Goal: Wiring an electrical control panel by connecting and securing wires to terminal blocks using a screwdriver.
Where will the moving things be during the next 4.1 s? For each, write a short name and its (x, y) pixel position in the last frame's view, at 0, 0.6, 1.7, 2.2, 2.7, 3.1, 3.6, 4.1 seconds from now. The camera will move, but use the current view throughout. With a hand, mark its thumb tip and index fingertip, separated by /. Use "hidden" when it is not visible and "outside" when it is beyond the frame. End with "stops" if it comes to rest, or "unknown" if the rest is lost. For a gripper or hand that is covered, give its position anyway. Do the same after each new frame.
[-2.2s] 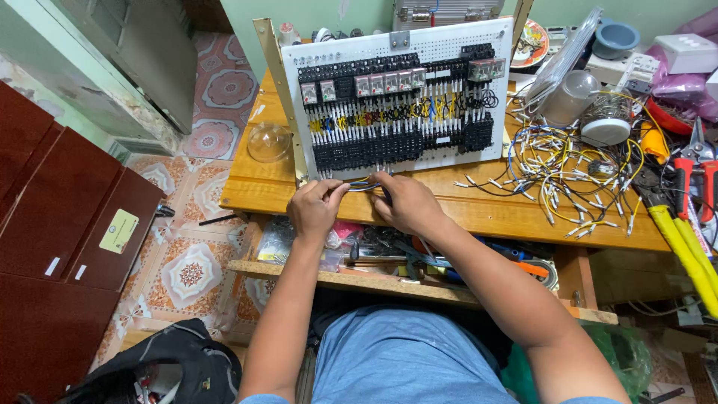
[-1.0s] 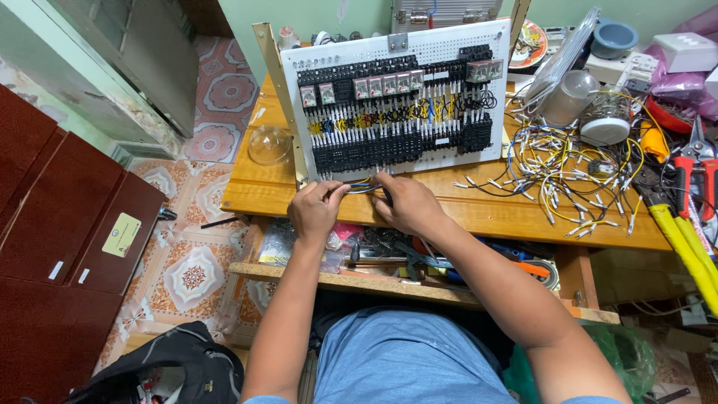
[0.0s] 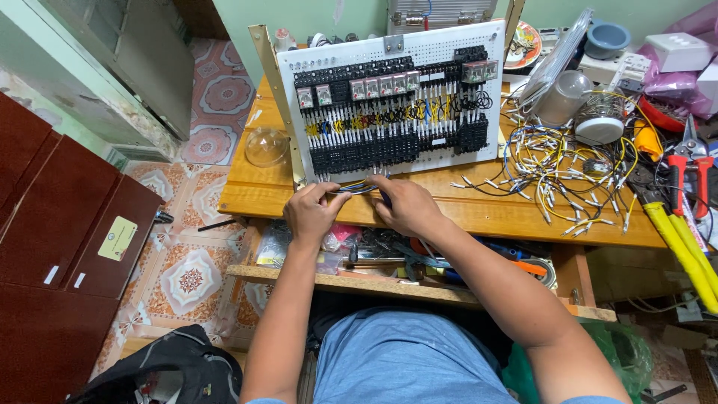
orange and blue screwdriver: (387, 201) (449, 190) (643, 201) (619, 181) (595, 165) (602, 172) (433, 211) (445, 190)
short pale wire with white ferrules: hidden hidden hidden hidden hidden hidden (385, 216) (398, 196)
left hand: (348, 195)/(338, 189) (350, 198)/(346, 191) (346, 194)/(346, 191) (346, 195)/(346, 191) (345, 195)/(345, 192) (354, 201)/(351, 193) (363, 184)/(370, 178) (403, 208)/(407, 203)
right hand: (374, 203)/(370, 182) (428, 190)/(417, 172) (618, 203)/(625, 205) (609, 188)/(615, 181) (583, 168)/(584, 159) (567, 172)/(567, 162) (424, 218)/(423, 210) (416, 188)/(416, 187)

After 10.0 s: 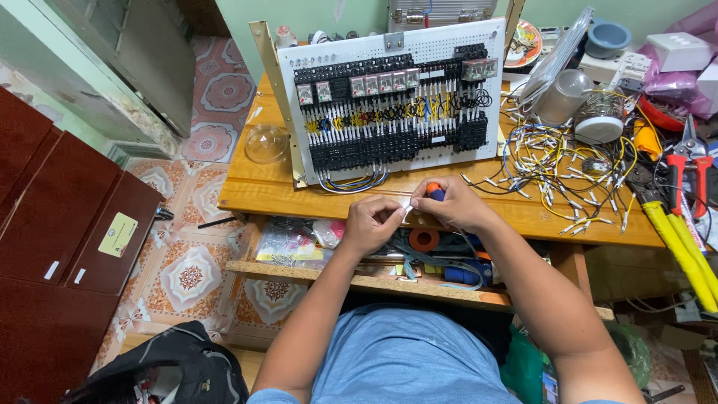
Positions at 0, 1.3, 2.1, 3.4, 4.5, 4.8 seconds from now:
orange and blue screwdriver: (436, 195) (419, 210) (421, 207) (418, 210) (413, 214) (404, 220)
short pale wire with white ferrules: (394, 193) (372, 202) (366, 206) stops
left hand: (404, 210)/(403, 211) (343, 196)/(343, 198) (334, 191)/(334, 195) stops
right hand: (411, 203)/(411, 201) (400, 211)/(399, 201) (400, 207)/(399, 200) (397, 210)/(396, 200) (399, 222)/(389, 209) (386, 232)/(386, 216)

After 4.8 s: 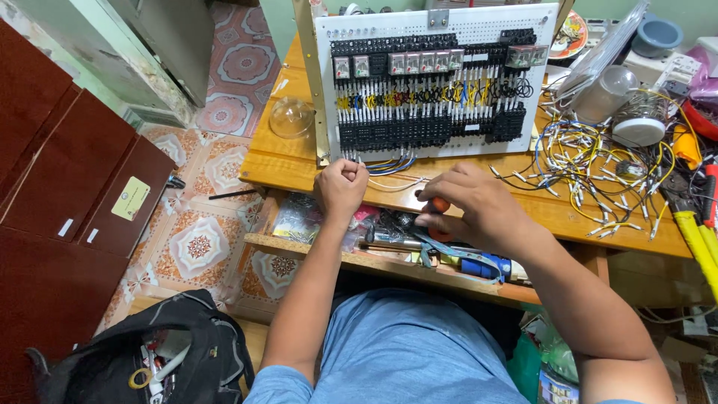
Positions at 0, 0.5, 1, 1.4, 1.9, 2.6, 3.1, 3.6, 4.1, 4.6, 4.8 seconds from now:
orange and blue screwdriver: (440, 206) (377, 163) (350, 173) (345, 174) (340, 177) hidden hidden (385, 154) (405, 167) (375, 164) (370, 162)
short pale wire with white ferrules: (393, 187) (377, 189) hidden hidden hidden hidden hidden (386, 190) (388, 189) (376, 186) (374, 185)
right hand: (419, 218)/(421, 201) (377, 181)/(374, 178) (349, 197)/(353, 191) (340, 188)/(341, 177) (339, 187)/(328, 181) (348, 191)/(341, 187) (348, 194)/(342, 187) (391, 167)/(384, 163) (413, 170)/(408, 172) (379, 172)/(374, 175) (374, 171)/(370, 172)

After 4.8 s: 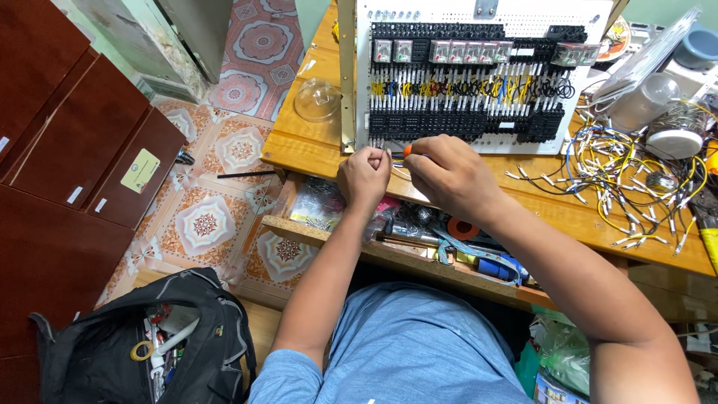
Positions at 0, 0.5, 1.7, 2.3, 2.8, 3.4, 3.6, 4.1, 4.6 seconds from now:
orange and blue screwdriver: (408, 150) (401, 154) hidden (384, 154) (386, 154) (388, 155) (388, 155) hidden hidden
left hand: (388, 153)/(388, 161) (387, 155)/(388, 159) (378, 159)/(381, 159) stops
right hand: (412, 160)/(408, 161) (403, 169)/(401, 166) (387, 178)/(380, 161) (384, 176)/(381, 159) (382, 177)/(381, 160) (385, 179)/(381, 163) (377, 177)/(387, 162) (388, 175)/(382, 159) (387, 171)/(399, 166)

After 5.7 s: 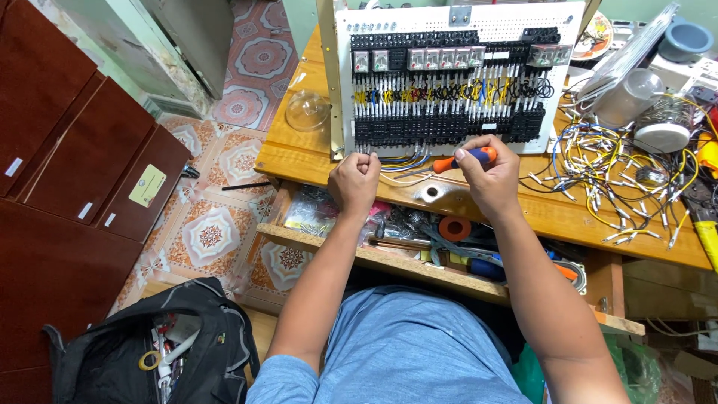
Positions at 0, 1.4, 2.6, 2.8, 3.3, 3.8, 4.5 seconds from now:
orange and blue screwdriver: (460, 160) (440, 188) (462, 191) (461, 192) (456, 191) stops
short pale wire with white ferrules: (402, 183) (400, 183) (411, 170) (409, 166) (409, 169) (409, 169) (418, 168)
left hand: (373, 158)/(373, 167) (379, 163)/(375, 174) (389, 169)/(382, 163) (389, 168)/(381, 163) (389, 167)/(382, 164) (390, 168)/(382, 164) (415, 179)/(413, 170)
right hand: (458, 149)/(462, 148) (428, 191)/(426, 186) (442, 162)/(441, 153) (441, 164)/(441, 158) (433, 160)/(438, 153) stops

